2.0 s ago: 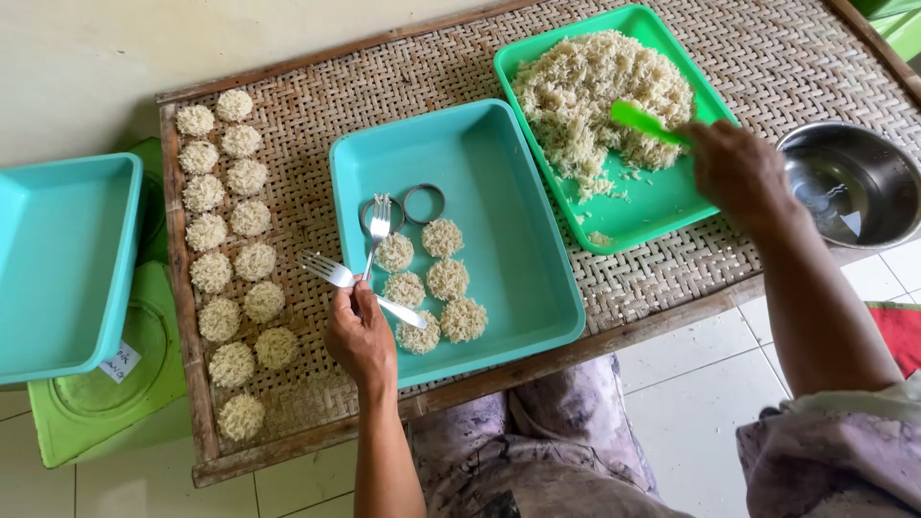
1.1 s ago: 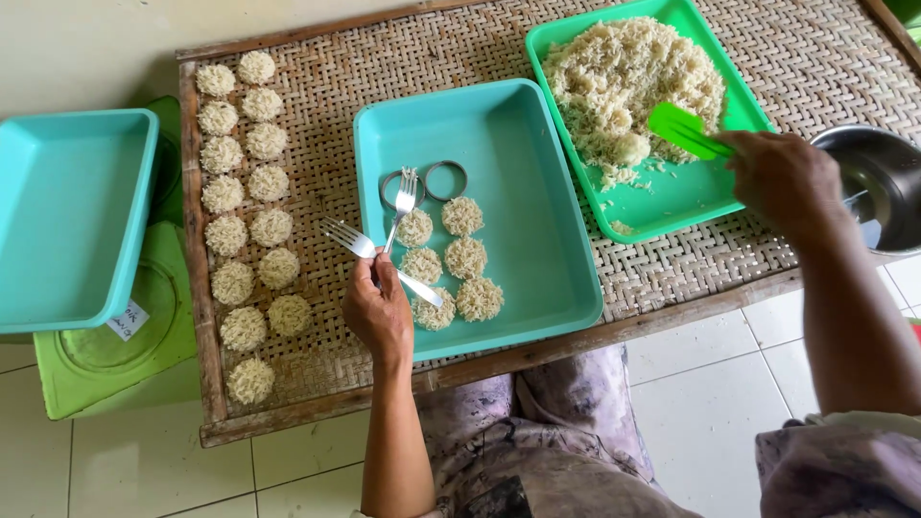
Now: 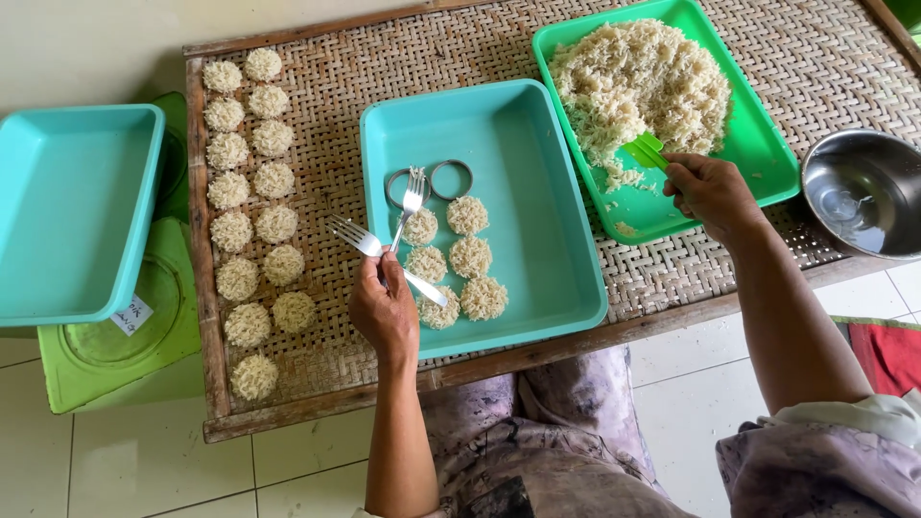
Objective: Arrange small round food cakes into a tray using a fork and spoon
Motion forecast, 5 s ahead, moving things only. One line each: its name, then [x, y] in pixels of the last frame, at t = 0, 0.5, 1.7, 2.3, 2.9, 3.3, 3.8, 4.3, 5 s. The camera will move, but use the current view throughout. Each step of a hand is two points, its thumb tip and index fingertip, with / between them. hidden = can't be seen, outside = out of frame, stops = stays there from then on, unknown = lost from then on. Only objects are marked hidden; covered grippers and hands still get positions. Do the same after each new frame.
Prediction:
green plastic spatula: [665, 164] [671, 138] [675, 154] [658, 161] [448, 182] [436, 186] [425, 197] [443, 196] [537, 150]
large metal fork: [389, 259] [388, 261] [366, 261] [363, 263] [333, 257] [355, 234] [320, 251] [363, 234] [355, 238]
small metal fork: [403, 222] [402, 222] [380, 228] [377, 232] [336, 223] [359, 209] [325, 221] [366, 209] [362, 205]
scoop of sticky rice: hidden [654, 84] [649, 102] [632, 109] [392, 162] [383, 186] hidden hidden [399, 176]
left hand: [389, 257]/[391, 256] [384, 258]/[388, 256] [365, 252]/[372, 253] [362, 254]/[369, 256] [321, 248]/[330, 244] [346, 230]/[352, 226] [311, 243]/[315, 237] [354, 228]/[360, 226] [348, 228]/[356, 227]
right hand: [672, 170]/[661, 160] [678, 153]/[676, 135] [685, 167]/[678, 147] [674, 176]/[663, 158] [460, 191]/[446, 175] [452, 194]/[436, 176] [434, 205]/[419, 190] [454, 199]/[444, 184] [549, 172]/[525, 146]

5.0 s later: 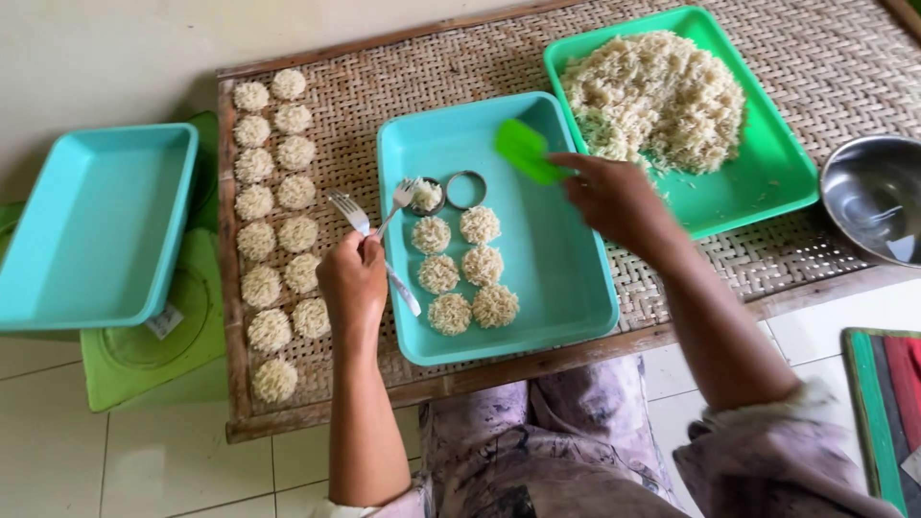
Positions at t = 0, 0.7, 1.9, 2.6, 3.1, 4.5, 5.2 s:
green plastic spatula: [558, 167] [682, 157] [645, 160] [638, 127] [660, 146] [659, 169] [508, 200]
large metal fork: [378, 253] [388, 258] [392, 254] [390, 257] [392, 256] [388, 253] [423, 230]
small metal fork: [386, 222] [397, 227] [401, 231] [400, 231] [401, 229] [396, 230] [432, 206]
scoop of sticky rice: hidden hidden hidden [624, 72] [641, 89] [629, 108] [459, 179]
left hand: [372, 244]/[380, 243] [382, 248]/[385, 243] [387, 246]/[392, 244] [385, 248]/[391, 252] [388, 248]/[392, 248] [384, 247]/[388, 247] [416, 221]/[420, 217]
right hand: [570, 189]/[547, 163] [685, 165]/[679, 142] [649, 167]/[648, 153] [641, 137]/[643, 118] [666, 160]/[663, 132] [670, 185]/[659, 153] [518, 208]/[503, 188]

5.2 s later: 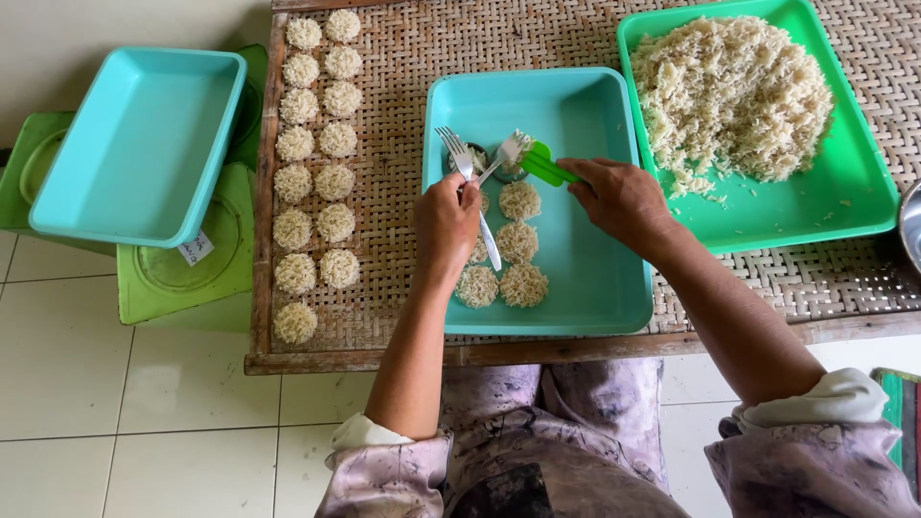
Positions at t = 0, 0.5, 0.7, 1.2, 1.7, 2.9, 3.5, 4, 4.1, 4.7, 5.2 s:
green plastic spatula: [568, 176] [619, 155] [747, 164] [761, 184] stops
large metal fork: [473, 197] [471, 207] [466, 202] [469, 200] [571, 142] [568, 140] [559, 144] [563, 150] [554, 150] [564, 144] [561, 136]
small metal fork: [486, 173] [485, 181] [478, 176] [481, 173] [463, 179] [472, 178] [472, 176] [454, 165] [453, 165] [472, 177] [442, 160]
left hand: [468, 186]/[471, 183] [468, 198]/[469, 195] [462, 191]/[462, 182] [465, 188]/[465, 183] [452, 195]/[453, 186] [459, 195]/[463, 186] [460, 190]/[465, 182] [443, 182]/[447, 174] [440, 181]/[445, 172] [463, 189]/[464, 180] [424, 178]/[427, 168]
right hand: [574, 187]/[560, 164] [630, 167]/[609, 146] [762, 174]/[755, 152] [489, 248]/[490, 206] [602, 158]/[609, 147] [592, 139]/[580, 128] [577, 143]/[566, 135] [587, 147]/[572, 141] [576, 148]/[562, 145] [587, 145]/[574, 140] [585, 133]/[572, 127]

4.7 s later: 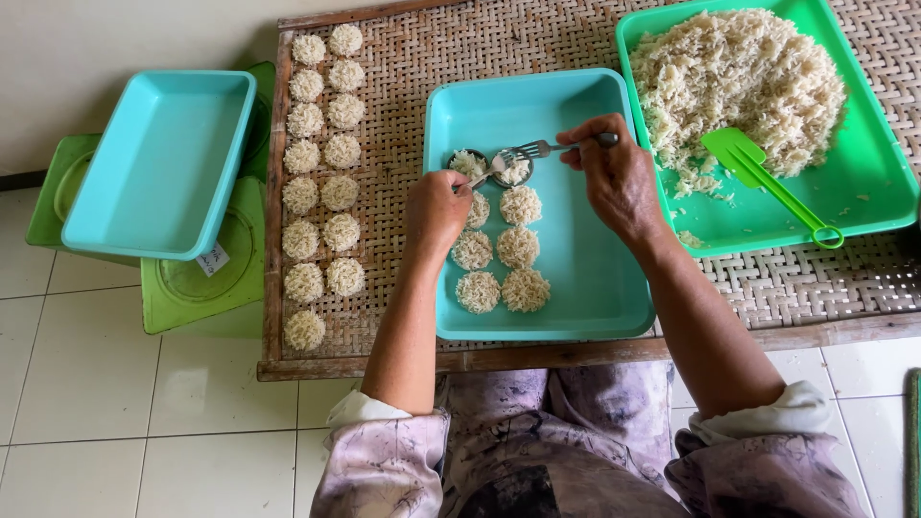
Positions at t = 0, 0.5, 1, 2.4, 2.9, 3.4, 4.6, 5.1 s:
large metal fork: [564, 145] [561, 138] [566, 148] [561, 149] [557, 147] [557, 147] [571, 144] [543, 153]
small metal fork: [476, 180] [444, 165] [479, 180] [478, 176] [474, 176] [471, 174] [488, 187] [449, 185]
left hand: [467, 192]/[469, 183] [427, 183]/[430, 173] [466, 195]/[471, 187] [468, 190]/[467, 183] [464, 188]/[465, 181] [463, 189]/[467, 182] [477, 203]/[479, 198] [431, 202]/[434, 196]
right hand: [588, 145]/[574, 141] [585, 134]/[572, 128] [589, 145]/[574, 143] [584, 152]/[571, 149] [578, 151]/[567, 152] [581, 143]/[570, 144] [591, 145]/[579, 141] [563, 146]/[550, 146]

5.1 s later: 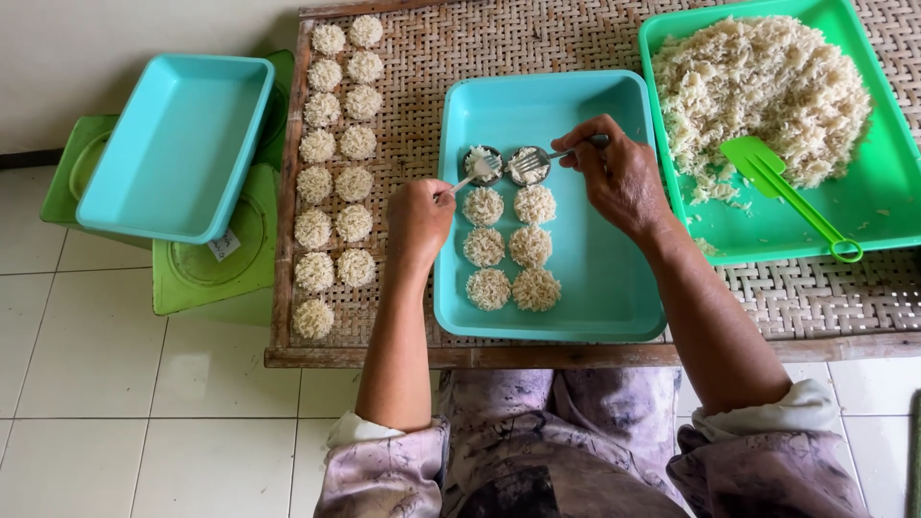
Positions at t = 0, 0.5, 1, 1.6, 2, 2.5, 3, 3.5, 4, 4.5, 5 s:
small metal fork: [463, 181] [481, 180] [486, 178] [481, 177] [482, 178] [451, 181] [464, 185] [482, 192] [481, 181] [462, 183] [444, 191]
left hand: [445, 198]/[447, 192] [473, 196]/[474, 190] [477, 190]/[479, 189] [471, 190]/[473, 189] [474, 192]/[476, 191] [441, 195]/[440, 185] [453, 199]/[452, 192] [472, 206]/[473, 200] [472, 196]/[474, 191] [452, 198]/[455, 191] [434, 208]/[437, 202]
right hand: [581, 146]/[568, 145] [590, 136]/[576, 134] [585, 132]/[574, 132] [583, 130]/[575, 131] [580, 136]/[573, 135] [566, 134]/[562, 137] [592, 133]/[583, 134] [601, 153]/[586, 152] [602, 142]/[586, 139] [587, 150]/[573, 150] [564, 143]/[549, 142]

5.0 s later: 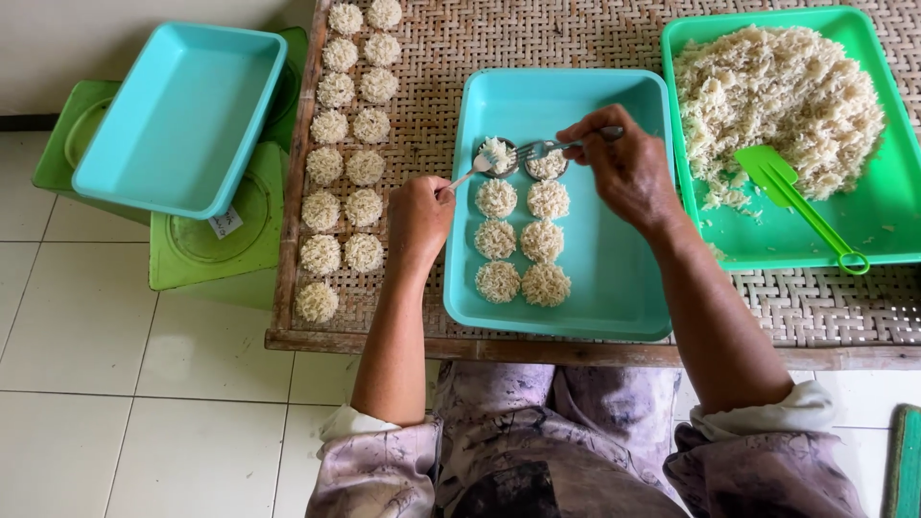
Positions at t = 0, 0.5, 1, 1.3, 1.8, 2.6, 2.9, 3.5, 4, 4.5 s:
large metal fork: [568, 142] [565, 155] [559, 143] [548, 141] [547, 138] [535, 136] [551, 131] [539, 133] [525, 136] [550, 116]
right hand: [586, 138]/[572, 136] [580, 150]/[566, 148] [583, 139]/[569, 137] [572, 135]/[559, 135] [567, 136]/[559, 135] [560, 125]/[554, 127] [575, 121]/[569, 122] [560, 133]/[555, 132] [551, 129]/[544, 130] [570, 110]/[563, 110]

